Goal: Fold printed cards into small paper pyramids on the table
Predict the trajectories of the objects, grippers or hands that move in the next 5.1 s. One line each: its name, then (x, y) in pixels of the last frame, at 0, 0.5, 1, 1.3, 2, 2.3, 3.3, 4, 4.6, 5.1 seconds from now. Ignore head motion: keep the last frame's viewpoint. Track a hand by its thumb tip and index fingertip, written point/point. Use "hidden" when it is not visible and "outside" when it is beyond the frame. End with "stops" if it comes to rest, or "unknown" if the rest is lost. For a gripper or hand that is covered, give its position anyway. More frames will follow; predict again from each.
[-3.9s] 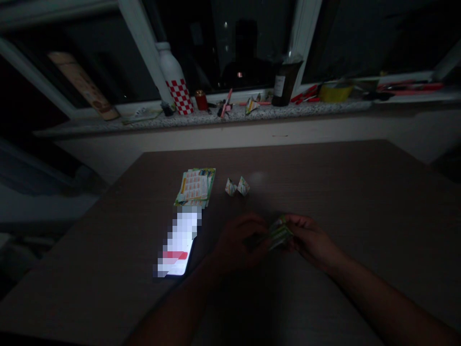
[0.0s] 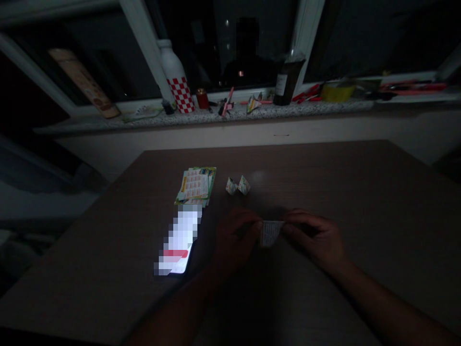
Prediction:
green and white printed card: (270, 233) (270, 234) (267, 233) (267, 233) (268, 234) (270, 232) (266, 227) (266, 223) (267, 218) (272, 225)
left hand: (260, 224)/(263, 225) (261, 223)/(263, 225) (256, 219)/(258, 222) (256, 219)/(257, 222) (258, 219)/(259, 222) (258, 219)/(260, 223) (255, 215)/(256, 217) (252, 214)/(253, 214) (251, 214)/(251, 214) (259, 225)/(262, 218)
right hand: (283, 227)/(281, 224) (284, 228)/(282, 229) (282, 228)/(279, 228) (282, 228)/(279, 227) (278, 231)/(273, 232) (278, 230)/(274, 234) (277, 229)/(277, 234) (276, 235)/(275, 237) (284, 226)/(284, 227) (290, 234)/(286, 233)

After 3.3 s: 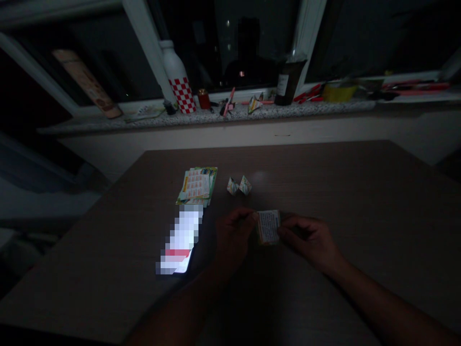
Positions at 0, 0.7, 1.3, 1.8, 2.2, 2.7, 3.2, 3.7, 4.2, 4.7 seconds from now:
green and white printed card: (268, 227) (267, 224) (268, 219) (274, 225) (278, 232) (278, 235) (277, 237) (279, 238) (283, 240) (278, 237)
left hand: (256, 215)/(257, 217) (253, 214)/(254, 215) (253, 214)/(252, 215) (260, 225)/(264, 218) (271, 234)/(275, 233) (273, 241)/(276, 239) (275, 244)/(275, 245) (277, 247)/(276, 246) (276, 237)/(273, 238) (273, 239)/(272, 239)
right hand: (279, 230)/(278, 234) (277, 235)/(276, 237) (285, 226)/(285, 227) (291, 235)/(288, 233) (286, 238)/(284, 235) (282, 242)/(281, 244) (280, 245)/(276, 245) (282, 247)/(281, 248) (284, 232)/(284, 233) (287, 240)/(285, 239)

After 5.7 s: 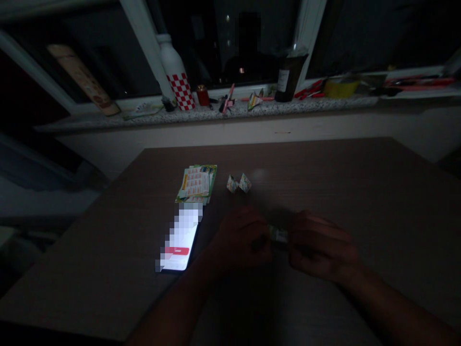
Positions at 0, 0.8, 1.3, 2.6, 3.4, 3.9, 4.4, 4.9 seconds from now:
left hand: (266, 240)/(267, 241) (266, 226)/(271, 223) (268, 232)/(271, 228) (267, 233)/(273, 227) (265, 231)/(271, 221) (269, 222)/(271, 222) (268, 227)/(268, 227) (277, 230)/(278, 233)
right hand: (290, 244)/(289, 250) (278, 225)/(276, 225) (283, 225)/(276, 223) (278, 233)/(275, 227) (281, 250)/(271, 221) (281, 224)/(277, 221) (277, 227)/(278, 229) (293, 232)/(295, 234)

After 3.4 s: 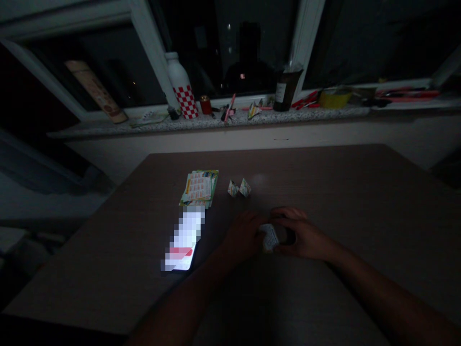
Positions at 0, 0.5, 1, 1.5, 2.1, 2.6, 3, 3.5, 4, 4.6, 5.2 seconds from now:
green and white printed card: (269, 237) (275, 232) (272, 229) (280, 236) (271, 227) (276, 225) (272, 225) (279, 233) (275, 233) (271, 231) (272, 227)
left hand: (264, 233)/(269, 223) (266, 225)/(268, 225) (265, 229)/(266, 229) (273, 232)/(275, 234) (259, 226)/(255, 215) (272, 235)/(268, 227) (256, 228)/(262, 204) (270, 251)/(275, 247) (269, 253)/(272, 252) (265, 237)/(261, 240) (265, 234)/(266, 232)
right hand: (278, 251)/(269, 223) (278, 227)/(274, 223) (274, 229)/(275, 231) (288, 233)/(290, 235) (279, 221)/(277, 225) (279, 227)/(273, 210) (280, 226)/(274, 208) (280, 226)/(272, 226) (280, 238)/(272, 228) (283, 239)/(278, 240) (278, 235)/(274, 235)

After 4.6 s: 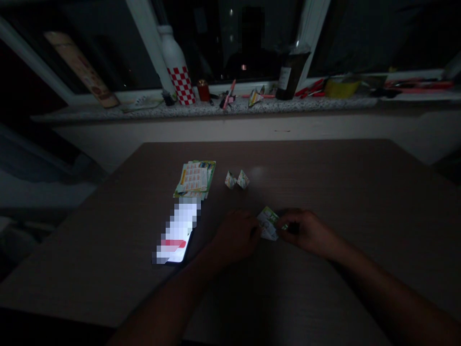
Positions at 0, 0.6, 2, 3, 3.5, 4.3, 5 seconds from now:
green and white printed card: (269, 224) (270, 219) (277, 207) (276, 206) (274, 207) (265, 210) (263, 208)
left hand: (262, 230)/(257, 234) (263, 226)/(263, 225) (262, 216)/(263, 222) (263, 214)/(262, 225) (266, 217)/(255, 210) (269, 217)/(270, 217) (268, 215)/(269, 216)
right hand: (282, 232)/(277, 233) (277, 228)/(272, 228) (281, 214)/(290, 203) (279, 216)/(287, 202) (279, 217)/(293, 208) (279, 217)/(276, 221) (273, 220)/(272, 225)

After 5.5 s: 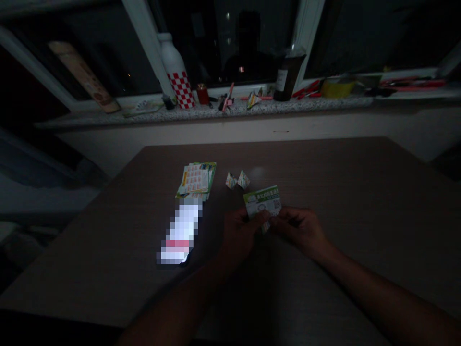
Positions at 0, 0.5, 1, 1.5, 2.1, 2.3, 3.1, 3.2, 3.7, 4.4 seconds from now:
green and white printed card: (263, 206) (260, 203) (258, 202) (269, 213) (278, 219) (279, 224) (276, 210) (276, 210) (276, 213) (279, 216)
left hand: (268, 212)/(268, 213) (267, 211)/(266, 210) (265, 210)/(264, 207) (270, 219)/(269, 221) (259, 229)/(262, 201) (263, 229)/(271, 217) (265, 220)/(252, 225) (265, 220)/(248, 226) (269, 221)/(252, 201) (267, 223)/(269, 222)
right hand: (269, 221)/(271, 229) (265, 227)/(267, 233) (262, 232)/(265, 238) (282, 216)/(280, 215) (295, 219)/(289, 216) (296, 223)/(291, 221) (284, 216)/(290, 222) (284, 216)/(290, 222) (285, 219)/(290, 222) (288, 220)/(293, 215)

